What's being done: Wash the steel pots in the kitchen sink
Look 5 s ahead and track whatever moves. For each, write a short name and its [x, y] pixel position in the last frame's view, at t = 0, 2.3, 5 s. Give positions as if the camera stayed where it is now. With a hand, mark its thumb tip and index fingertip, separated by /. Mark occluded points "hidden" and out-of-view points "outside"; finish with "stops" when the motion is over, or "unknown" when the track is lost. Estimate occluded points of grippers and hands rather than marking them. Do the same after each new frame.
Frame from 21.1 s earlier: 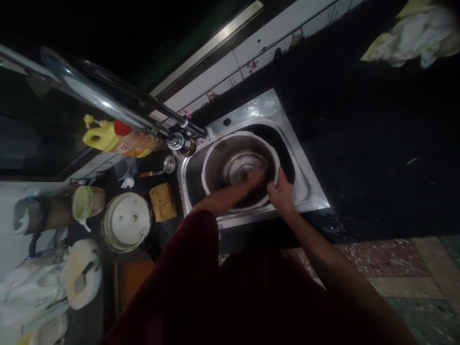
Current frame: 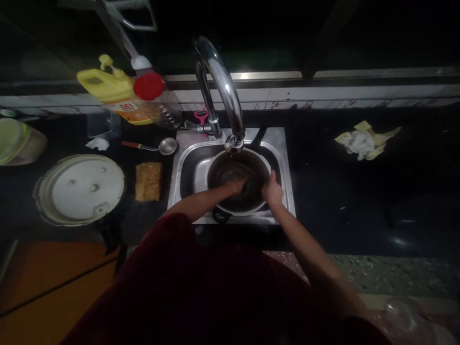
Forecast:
steel pressure cooker pot: [239, 182] [229, 177] [257, 197]
left hand: [245, 186]/[243, 176] [202, 182]/[199, 168] [212, 156]/[211, 156]

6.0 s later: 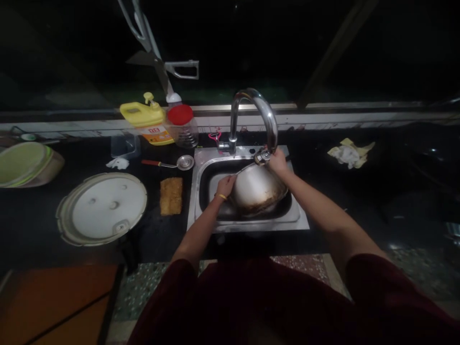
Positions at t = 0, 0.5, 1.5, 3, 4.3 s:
steel pressure cooker pot: [257, 188] [250, 188] [269, 187] [258, 194] [258, 194]
steel wool scrubber: [281, 173] [288, 180] [303, 175] [148, 128] [154, 120]
left hand: [234, 176]/[233, 184] [228, 176]/[227, 185] [254, 188]/[257, 195] [139, 112]/[150, 99] [141, 108]/[153, 105]

